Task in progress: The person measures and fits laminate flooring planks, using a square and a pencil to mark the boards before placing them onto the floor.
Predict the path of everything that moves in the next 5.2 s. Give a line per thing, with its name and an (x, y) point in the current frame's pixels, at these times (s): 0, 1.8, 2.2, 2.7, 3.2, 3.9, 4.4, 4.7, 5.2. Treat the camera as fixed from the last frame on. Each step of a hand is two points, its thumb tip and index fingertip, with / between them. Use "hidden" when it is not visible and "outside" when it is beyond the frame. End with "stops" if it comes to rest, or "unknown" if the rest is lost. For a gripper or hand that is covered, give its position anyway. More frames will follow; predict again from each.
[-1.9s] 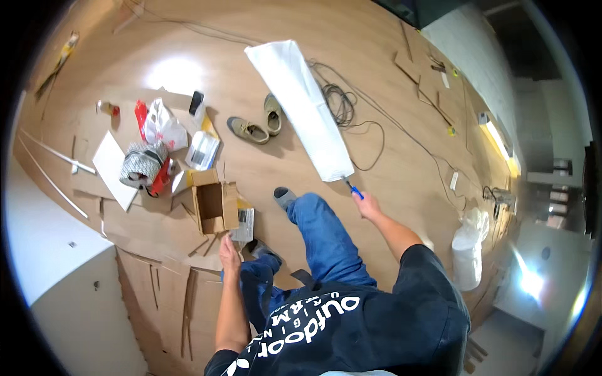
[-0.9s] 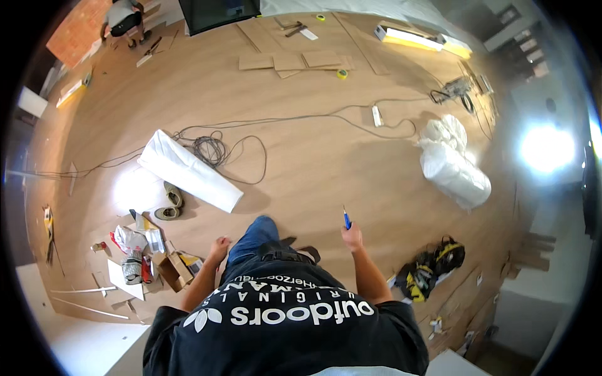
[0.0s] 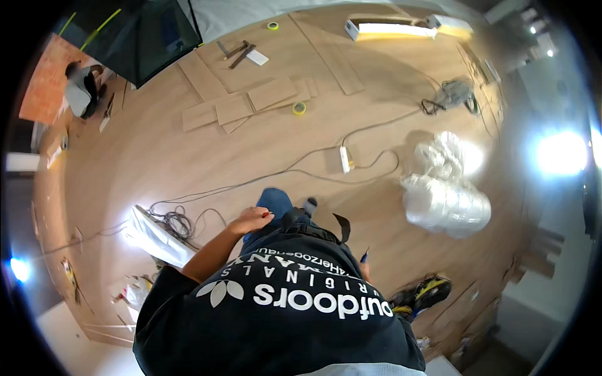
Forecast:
blue utility knife: (364, 258) outside (331, 23) (344, 27) stops
red pencil: hidden hidden outside (310, 21) (324, 24) (321, 16) (312, 10) stops
left hand: (271, 210)/(263, 214) outside outside (311, 19)/(310, 21) (300, 15)/(302, 13) (295, 13)/(297, 12) stops
right hand: (356, 254)/(356, 257) outside (330, 24)/(332, 27) (325, 25)/(328, 25) (319, 25)/(322, 23) (320, 14)/(320, 15) (310, 9)/(311, 10) stops

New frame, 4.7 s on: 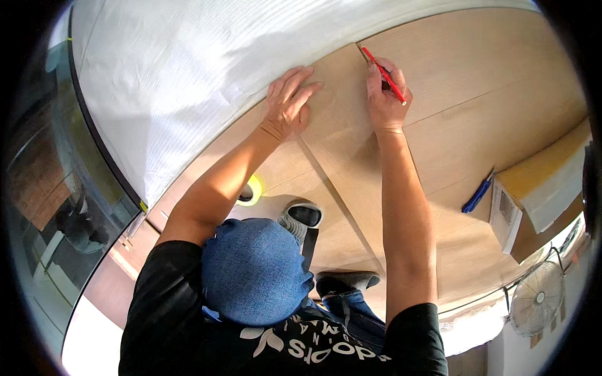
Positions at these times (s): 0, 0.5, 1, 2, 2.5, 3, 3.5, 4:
red pencil: (384, 75) (381, 75) (381, 75) (401, 206) (383, 157) (412, 169) (443, 174) (476, 181)
long laminate plank: (365, 171) (365, 171) (365, 171) (386, 195) (416, 263) hidden hidden hidden
left hand: (296, 104)/(320, 86) (296, 106)/(321, 87) (297, 102)/(319, 86) (330, 126)/(346, 119) (226, 278)/(223, 308) unknown
right hand: (374, 68)/(375, 64) (374, 69)/(374, 65) (373, 68)/(375, 65) (391, 205)/(399, 192) (380, 179)/(377, 160) (407, 175)/(396, 154) (371, 189)/(365, 168) (453, 176)/(457, 158)

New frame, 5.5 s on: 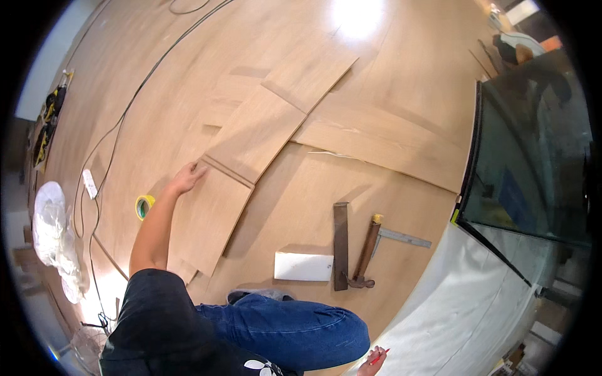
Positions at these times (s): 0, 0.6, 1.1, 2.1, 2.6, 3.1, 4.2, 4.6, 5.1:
red pencil: (378, 357) (358, 364) outside hidden outside (414, 341) (415, 329) stops
long laminate plank: (306, 85) (275, 93) (204, 95) hidden (449, 361) (409, 300) (408, 293) stops
left hand: (204, 166)/(196, 162) (205, 148)/(205, 153) (154, 117)/(155, 122) unknown
right hand: (374, 354)/(376, 349) (354, 361)/(359, 358) outside unknown

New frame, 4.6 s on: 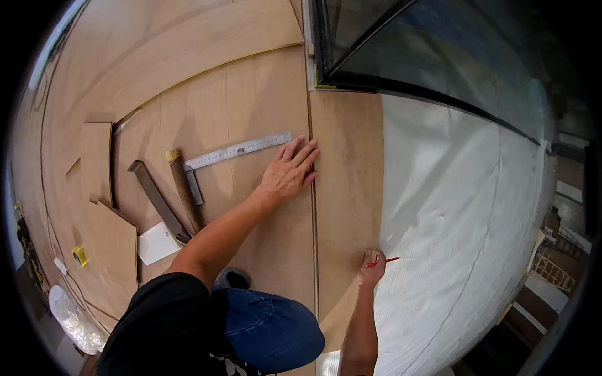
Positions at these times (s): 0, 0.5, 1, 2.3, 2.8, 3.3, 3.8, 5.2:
red pencil: (383, 261) (381, 259) (379, 260) (372, 245) (362, 282) (366, 280) (367, 280) hidden
long laminate plank: (348, 211) (345, 209) (341, 209) (339, 240) (342, 209) (348, 205) stops
left hand: (316, 174)/(316, 151) (315, 177)/(314, 151) (315, 177)/(313, 150) (291, 133)/(295, 110) (312, 154)/(317, 130) (314, 155)/(322, 134) (314, 156)/(323, 133) (315, 157)/(327, 133)
right hand: (367, 251)/(374, 250) (363, 248)/(373, 250) (363, 247)/(371, 249) (357, 243)/(367, 241) (354, 272)/(367, 270) (359, 273)/(371, 269) (360, 275)/(369, 267) (429, 188)/(408, 177)

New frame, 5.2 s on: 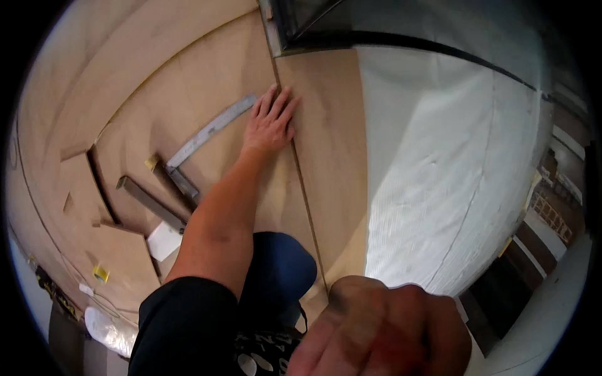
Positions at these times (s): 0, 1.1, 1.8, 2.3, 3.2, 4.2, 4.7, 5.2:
red pencil: hidden (353, 70) (352, 70) (351, 70) (360, 167) (361, 189) (364, 187) (361, 184)
right hand: (391, 226)/(362, 239) (358, 52)/(361, 40) (356, 53)/(359, 40) (357, 52)/(359, 41) (359, 144)/(352, 140) (351, 182)/(367, 179) stops

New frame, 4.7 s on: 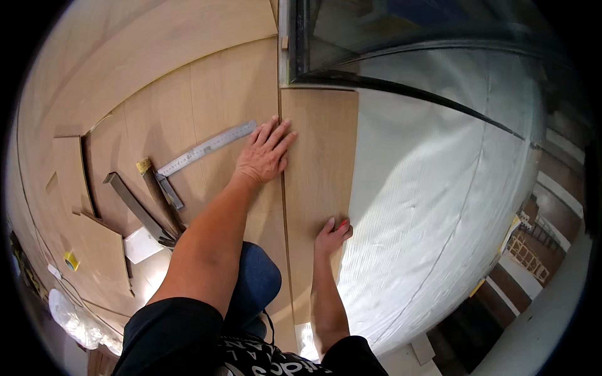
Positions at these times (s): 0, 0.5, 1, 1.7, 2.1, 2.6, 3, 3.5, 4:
red pencil: (346, 226) (344, 222) (345, 223) (347, 241) (332, 237) (308, 224) (347, 253) (276, 345) (244, 341)
long laminate plank: (318, 193) (316, 192) (318, 191) (312, 193) (305, 191) stops
right hand: (333, 219)/(349, 218) (333, 218)/(349, 217) (334, 218)/(349, 218) (349, 227)/(343, 224) (316, 237)/(324, 230) (298, 225)/(302, 218) (334, 253)/(344, 247) (271, 340)/(280, 340) (248, 336)/(252, 336)

